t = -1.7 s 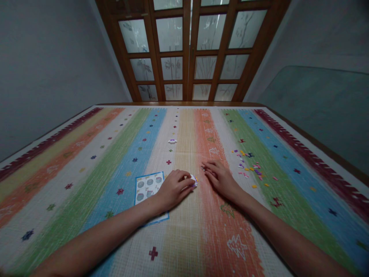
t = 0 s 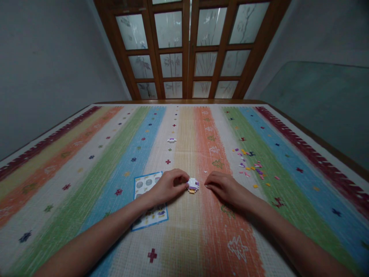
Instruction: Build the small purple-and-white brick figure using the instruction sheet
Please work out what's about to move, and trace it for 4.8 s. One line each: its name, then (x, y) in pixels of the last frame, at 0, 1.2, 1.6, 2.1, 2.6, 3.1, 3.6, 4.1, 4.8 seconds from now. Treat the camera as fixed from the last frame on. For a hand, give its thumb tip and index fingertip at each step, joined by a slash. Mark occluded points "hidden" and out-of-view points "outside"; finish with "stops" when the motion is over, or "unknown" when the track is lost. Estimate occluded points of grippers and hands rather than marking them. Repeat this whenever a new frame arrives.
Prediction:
tiny white brick: (206, 185) (201, 178) (200, 179) (200, 180) (199, 179) (199, 179) (198, 181) stops
left hand: (189, 185)/(190, 184) (187, 180)/(186, 182) (187, 179)/(187, 182) (188, 180)/(188, 182) (188, 180)/(188, 182) (188, 180)/(188, 182) (193, 182)/(194, 182) (198, 183)/(198, 185) (196, 183)/(197, 187)
right hand: (206, 184)/(204, 190) (203, 180)/(200, 180) (201, 181)/(199, 182) (200, 182)/(199, 182) (201, 181)/(198, 180) (201, 181)/(197, 182) (200, 181)/(197, 184) (200, 181)/(198, 183) (198, 184)/(195, 184)

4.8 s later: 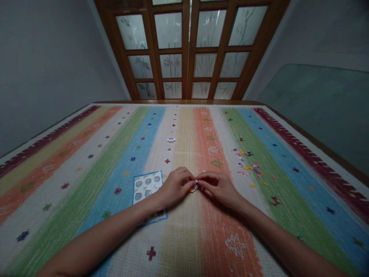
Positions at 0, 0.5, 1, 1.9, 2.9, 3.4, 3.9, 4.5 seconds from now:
left hand: (195, 182)/(196, 186) (194, 187)/(193, 180) (193, 190)/(191, 182) stops

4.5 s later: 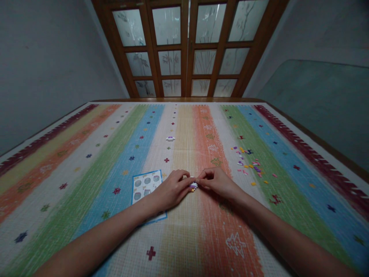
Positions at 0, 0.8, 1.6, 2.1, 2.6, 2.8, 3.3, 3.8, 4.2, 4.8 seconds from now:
tiny white brick: (204, 170) (204, 170) (204, 170) (203, 178) (196, 179) (194, 179) (194, 179) (194, 179) (194, 179) hidden
right hand: (195, 181)/(198, 185) (210, 168)/(210, 170) (204, 176)/(203, 178) (204, 177)/(202, 180) (197, 182)/(196, 185) stops

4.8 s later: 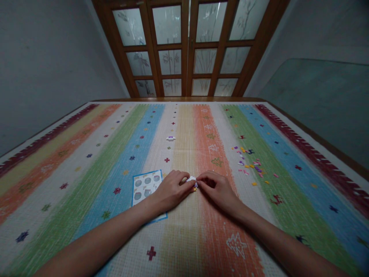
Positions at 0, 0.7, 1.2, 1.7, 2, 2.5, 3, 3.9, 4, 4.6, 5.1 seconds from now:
purple-and-white brick figure: (193, 182) (194, 182) (194, 183) (194, 183) (192, 183) (198, 171) (199, 171) hidden hidden hidden hidden
blue-bordered instruction sheet: (149, 195) (149, 195) (149, 195) (149, 195) (149, 195) (148, 200) (178, 190) (192, 170) (192, 168) (193, 172) (195, 178)
left hand: (194, 188)/(193, 183) (193, 188)/(195, 183) (194, 187)/(197, 181) (194, 188)/(197, 181) (176, 173)/(176, 161) (153, 183)/(150, 178) (179, 166)/(174, 169) (176, 155)/(165, 167) (176, 156)/(166, 168) (177, 160)/(165, 173) (178, 162)/(167, 176)
right hand: (198, 181)/(196, 184) (202, 186)/(195, 185) (204, 180)/(198, 180) (204, 177)/(200, 177) (193, 194)/(189, 169) (198, 178)/(195, 159) (188, 183)/(194, 196) (210, 169)/(211, 182) (210, 169)/(211, 182) (213, 174)/(215, 189) (216, 178)/(219, 194)

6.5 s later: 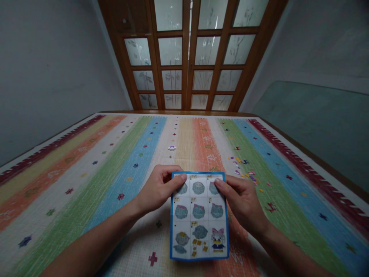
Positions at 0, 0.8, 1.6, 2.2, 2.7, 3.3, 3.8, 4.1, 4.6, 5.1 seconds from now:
blue-bordered instruction sheet: (199, 213) (190, 200) (190, 200) (188, 197) stops
tiny pink brick: (255, 183) (255, 183) (255, 183) (255, 183) (255, 183) (254, 185) (253, 183) (254, 182) (239, 184) hidden
left hand: (189, 177)/(180, 188) (185, 170)/(178, 180) (183, 170)/(178, 182) (180, 168)/(174, 179) stops
right hand: (215, 181)/(218, 201) (247, 159)/(246, 161) (234, 158)/(232, 159) (254, 167)/(250, 168) (261, 181)/(259, 181) (255, 184)/(257, 187) (253, 181)/(254, 185) (256, 183)/(255, 185) (240, 188)/(238, 190) (212, 206)/(205, 207)

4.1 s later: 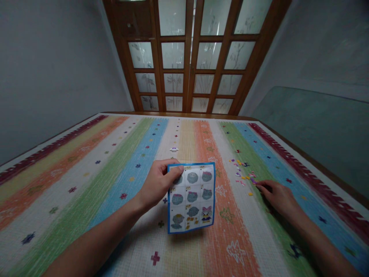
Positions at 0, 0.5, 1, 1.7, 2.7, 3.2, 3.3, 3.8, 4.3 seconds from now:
tiny pink brick: (255, 184) (241, 185) hidden hidden hidden hidden hidden hidden hidden
tiny pink brick: (239, 168) (239, 168) (239, 168) (237, 168) (224, 206) stops
right hand: (257, 185)/(255, 188) (241, 190)/(240, 192) (214, 207)/(207, 208) (238, 169)/(236, 171) (226, 206)/(225, 213) (262, 180)/(260, 180) (272, 180)/(268, 179) (268, 187)/(271, 191) (275, 190)/(271, 193)

